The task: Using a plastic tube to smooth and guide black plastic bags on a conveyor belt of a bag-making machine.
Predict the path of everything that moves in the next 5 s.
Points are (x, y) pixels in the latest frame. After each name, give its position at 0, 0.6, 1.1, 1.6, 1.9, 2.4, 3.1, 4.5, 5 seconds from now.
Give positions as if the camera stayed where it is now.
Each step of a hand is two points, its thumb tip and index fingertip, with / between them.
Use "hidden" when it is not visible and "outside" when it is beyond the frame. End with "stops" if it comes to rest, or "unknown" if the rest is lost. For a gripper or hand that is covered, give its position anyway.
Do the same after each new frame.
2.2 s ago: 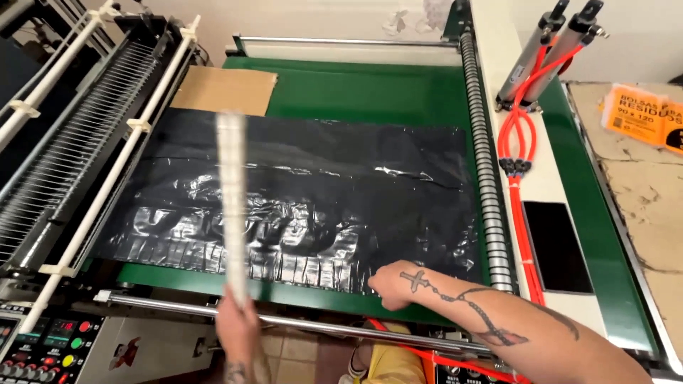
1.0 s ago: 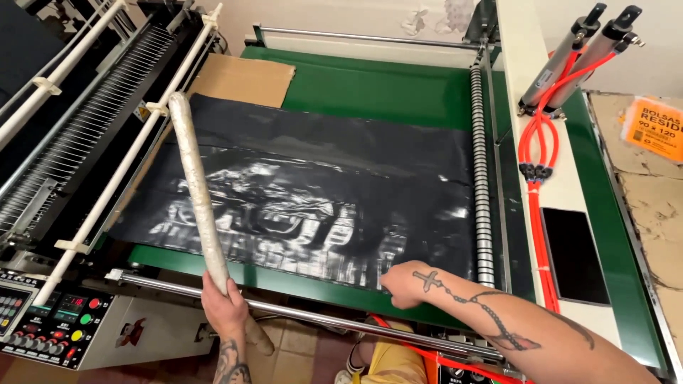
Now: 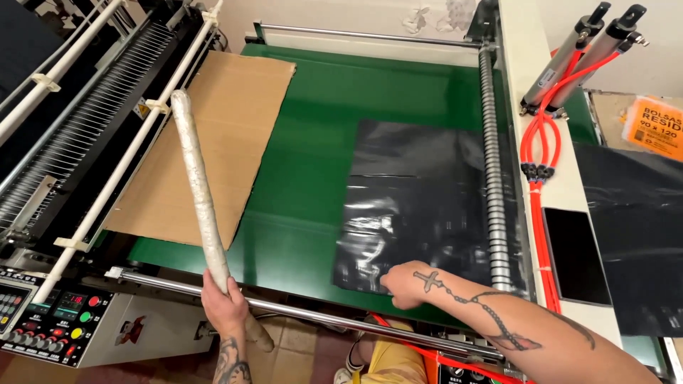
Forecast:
white plastic tube: (209, 231) (208, 234) (301, 247) (421, 280) (370, 270) (220, 246) (192, 246) (209, 237) (212, 260)
left hand: (230, 280)/(206, 270) (229, 279)/(205, 270) (306, 294)/(290, 276) (393, 322)/(390, 293) (344, 306)/(343, 280) (237, 278)/(214, 270) (216, 274)/(190, 269) (228, 277)/(205, 268) (228, 274)/(207, 267)
right hand: (396, 298)/(392, 291) (396, 297)/(392, 291) (391, 290)/(380, 267) (396, 296)/(396, 285) (391, 296)/(391, 280) (394, 297)/(391, 282) (395, 297)/(393, 283) (391, 295)/(397, 279) (388, 301)/(389, 282)

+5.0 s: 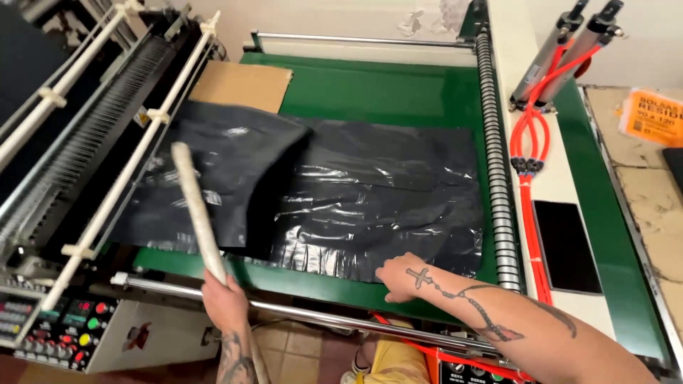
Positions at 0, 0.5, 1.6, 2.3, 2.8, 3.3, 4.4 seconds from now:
white plastic tube: (213, 265) (383, 274) (187, 257) (389, 282) (207, 250) (200, 267) (321, 258)
left hand: (229, 278)/(208, 271) (371, 311)/(364, 285) (216, 281)/(192, 282) (372, 314)/(368, 288) (231, 285)/(207, 276) (218, 279)/(194, 277) (305, 300)/(301, 278)
right hand: (386, 299)/(386, 281) (389, 308)/(390, 289) (387, 307)/(388, 289) (399, 287)/(407, 283) (387, 297)/(392, 285) (384, 300)/(381, 282) (382, 300)/(381, 289)

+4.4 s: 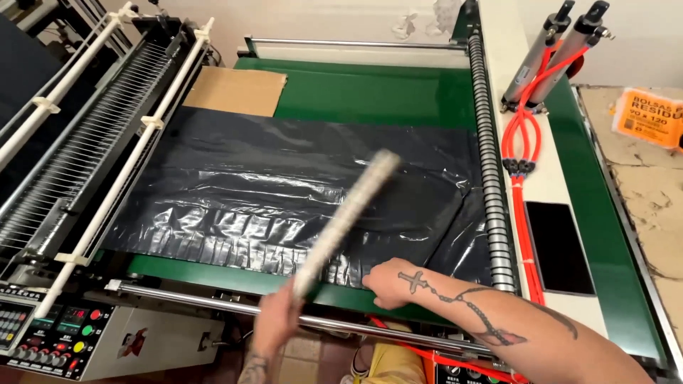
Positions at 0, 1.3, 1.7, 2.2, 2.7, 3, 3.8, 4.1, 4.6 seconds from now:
white plastic tube: (317, 258) (386, 277) (290, 249) (174, 264) (376, 293) (358, 274) (167, 264) (233, 258) (383, 317)
left hand: (301, 301)/(297, 279) (369, 316)/(364, 288) (285, 294)/(273, 275) (193, 273)/(167, 268) (371, 314)/(363, 286) (343, 305)/(342, 280) (187, 277)/(161, 275) (245, 291)/(226, 279) (389, 335)/(383, 309)
right hand: (377, 299)/(377, 289) (386, 301)/(387, 292) (383, 301)/(378, 287) (382, 304)/(377, 285) (386, 307)/(390, 300) (386, 304)/(383, 298) (361, 317)/(352, 272) (382, 296)/(376, 279) (387, 290)/(389, 294)

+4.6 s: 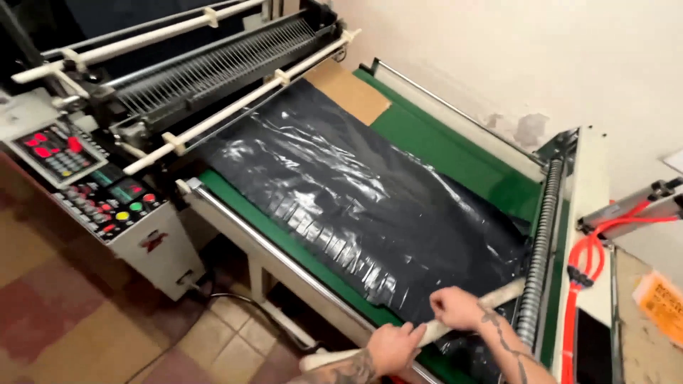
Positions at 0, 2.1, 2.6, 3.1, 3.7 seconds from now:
white plastic tube: (425, 333) hidden (105, 269) (337, 290) (406, 318)
right hand: (441, 312)/(443, 316) outside (88, 271)/(110, 245) (324, 298)/(332, 293) (374, 353)/(397, 353)

